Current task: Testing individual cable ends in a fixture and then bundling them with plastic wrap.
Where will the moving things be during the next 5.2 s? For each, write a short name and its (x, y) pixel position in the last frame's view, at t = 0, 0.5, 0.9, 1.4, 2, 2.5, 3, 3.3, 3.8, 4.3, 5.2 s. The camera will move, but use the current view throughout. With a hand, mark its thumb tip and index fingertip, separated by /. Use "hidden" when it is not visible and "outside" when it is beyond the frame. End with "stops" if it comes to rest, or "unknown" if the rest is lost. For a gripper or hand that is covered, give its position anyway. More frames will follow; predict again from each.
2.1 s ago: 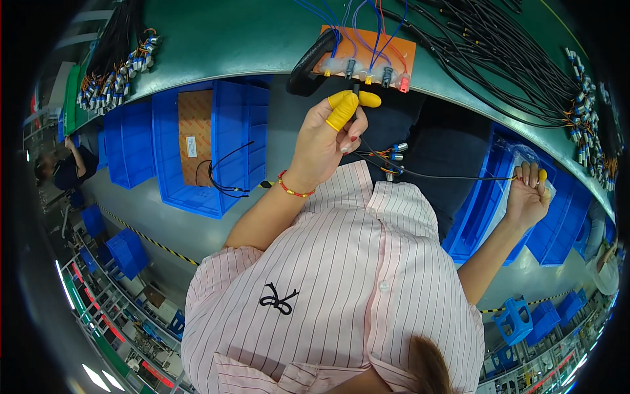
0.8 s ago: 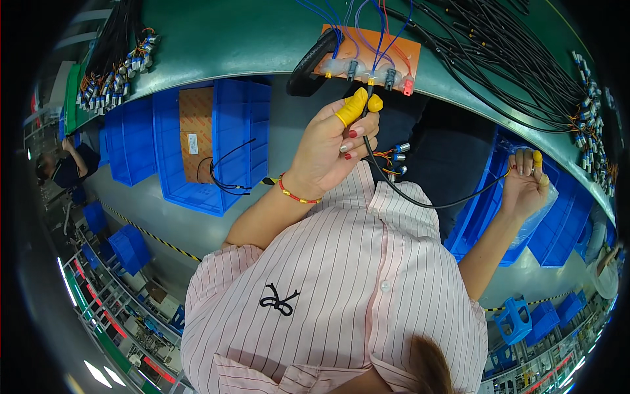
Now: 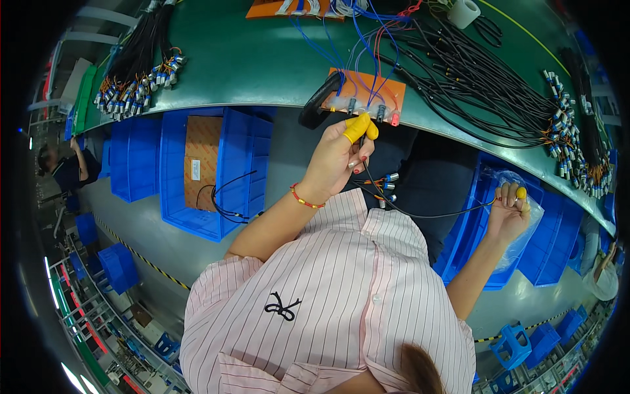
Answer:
black cable with metal connector: (418, 217) (452, 212) (488, 140) (469, 132) hidden hidden hidden hidden hidden hidden hidden
black cable with metal connector: hidden hidden hidden hidden (352, 175) (428, 163) (408, 200) (408, 197) (407, 194) (408, 187) (410, 193)
left hand: (361, 118)/(375, 133) (399, 139)/(413, 144) (411, 139)/(423, 122) (367, 188)/(368, 177) (378, 181)/(381, 177) (347, 144)/(356, 131) (361, 138)/(374, 136) (363, 136)/(374, 140) (361, 133)/(379, 139) (364, 137)/(377, 139) (359, 117)/(379, 128)
right hand: (522, 202)/(519, 201) (559, 218)/(559, 211) (590, 170)/(589, 146) (575, 115)/(570, 102) (418, 188)/(415, 180) (543, 210)/(542, 196) (526, 205)/(525, 208) (523, 200)/(521, 205) (522, 196)/(520, 201) (521, 192)/(517, 198) (526, 198)/(519, 206)

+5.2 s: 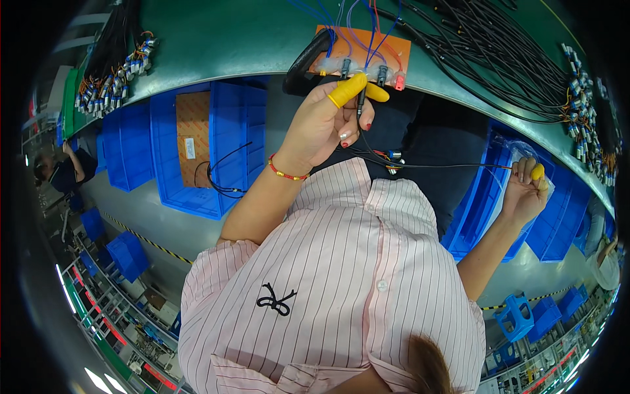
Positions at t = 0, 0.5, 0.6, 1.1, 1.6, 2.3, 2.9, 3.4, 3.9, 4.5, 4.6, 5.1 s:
black cable with metal connector: (418, 165) (436, 201) (442, 194) (500, 107) (480, 96) hidden hidden hidden hidden hidden hidden hidden
black cable with metal connector: hidden hidden hidden hidden hidden (425, 120) (431, 137) (417, 166) (414, 164) (415, 168) stops
left hand: (355, 80)/(380, 93) (387, 144)/(396, 162) (389, 147)/(400, 163) (455, 101)/(470, 79) (372, 166)/(379, 149) (358, 135)/(370, 124) (336, 99)/(365, 93) (354, 104)/(376, 104) (367, 101)/(379, 105) (361, 95)/(376, 101) (359, 95)/(374, 100) (360, 90)/(378, 93)
right hand: (542, 177)/(535, 185) (549, 193)/(543, 197) (557, 200)/(552, 201) (607, 168)/(607, 146) (591, 93)/(594, 89) (530, 170)/(524, 153) (542, 200)/(545, 183) (539, 180)/(537, 171) (534, 171)/(531, 157) (534, 171)/(531, 154) (535, 172)/(533, 154) (533, 168)/(530, 152)

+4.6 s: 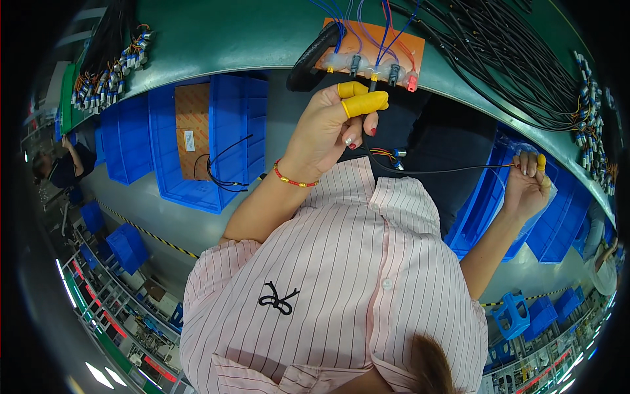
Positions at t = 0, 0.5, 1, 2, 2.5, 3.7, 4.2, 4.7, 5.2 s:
black cable with metal connector: (421, 171) (421, 174) (433, 176) (511, 108) (484, 90) hidden hidden hidden hidden
black cable with metal connector: hidden hidden hidden hidden hidden (448, 128) (429, 175) (430, 173) (426, 178)
left hand: (368, 94)/(383, 99) (369, 88)/(387, 92) (368, 77)/(392, 101) (448, 79)/(459, 58) (372, 159)/(374, 146) (343, 109)/(361, 92) (355, 107)/(382, 102) (370, 100)/(388, 108) (363, 96)/(383, 107)
right hand: (541, 179)/(540, 161) (539, 174)/(537, 158) (539, 185)/(539, 182) (606, 190)/(611, 167) unknown

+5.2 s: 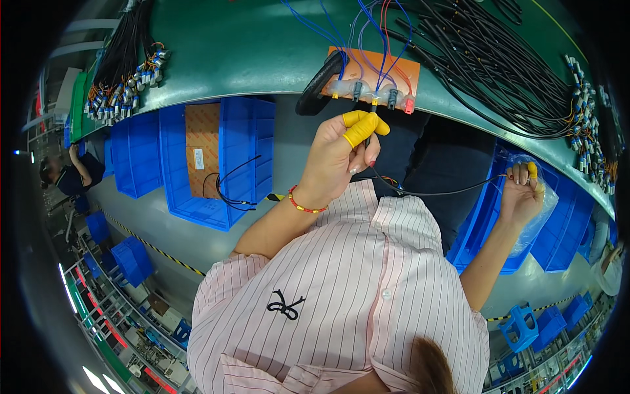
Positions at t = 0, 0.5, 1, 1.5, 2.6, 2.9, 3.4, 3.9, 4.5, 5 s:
black cable with metal connector: (426, 194) (431, 192) (434, 183) (471, 197) hidden hidden hidden hidden hidden hidden
black cable with metal connector: (362, 178) (362, 178) (362, 178) hidden (361, 172) (418, 160) (446, 168) (428, 197) (428, 202) (433, 200)
left hand: (366, 119)/(384, 129) (365, 103)/(387, 121) (365, 107)/(381, 120) (401, 167)/(406, 178) (395, 179)/(393, 166) (380, 161)/(390, 148) (355, 126)/(377, 118) (365, 123)/(386, 123) (363, 118)/(382, 119) (366, 101)/(390, 116)
right hand: (536, 183)/(530, 164) (539, 190)/(534, 193) (545, 203)/(540, 206) (574, 210)/(567, 212) (534, 122)/(546, 95) (502, 195)/(500, 179) (555, 200)/(550, 185) (537, 191)/(534, 191) (532, 182)/(525, 173) (541, 191)/(533, 193)

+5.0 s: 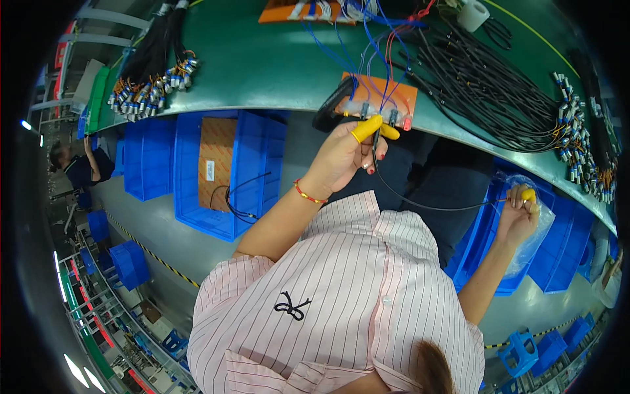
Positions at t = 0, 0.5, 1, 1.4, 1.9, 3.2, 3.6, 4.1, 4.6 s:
black cable with metal connector: (428, 208) (445, 237) (501, 152) (507, 144) hidden hidden hidden hidden hidden
bundle of black cables: (497, 97) (497, 97) (497, 97) (497, 97) (514, 107) (523, 133) (514, 158) (534, 168) hidden
left hand: (371, 119)/(391, 134) (392, 176)/(397, 191) (451, 111)/(449, 54) (473, 133)/(504, 88) (493, 132)/(521, 80) (508, 166)/(526, 139) (437, 213)/(433, 201) (447, 208)/(462, 199) (501, 156)/(518, 126)
right hand: (533, 202)/(525, 205) (548, 215)/(540, 218) (586, 181)/(583, 171) (582, 159)/(580, 150) (548, 123)/(566, 124) (511, 151)/(526, 114) (512, 162)/(521, 140) (528, 173)/(535, 157) (606, 114)/(603, 107)

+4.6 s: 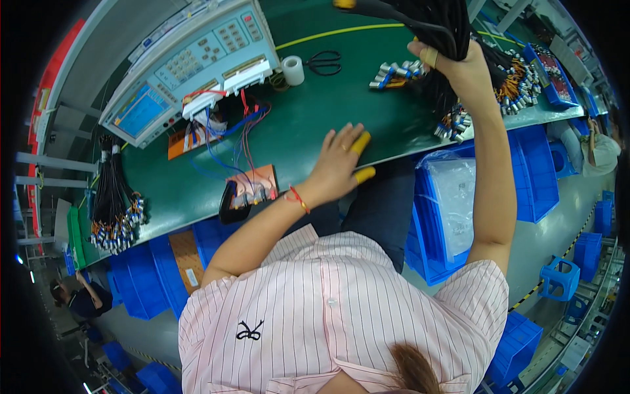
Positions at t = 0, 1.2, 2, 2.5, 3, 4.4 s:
bundle of black cables: (448, 54) (429, 44) (425, 44) (429, 43) (429, 42) (414, 42)
left hand: (368, 165)/(368, 131) (406, 40)/(398, 31) (352, 105)/(351, 97) (398, 5)/outside outside outside
right hand: (416, 52)/(416, 47) (412, 42)/(406, 33) (392, 29)/(395, 28) (408, 32)/(404, 24) (410, 34)/(402, 29) (392, 34)/(389, 32)

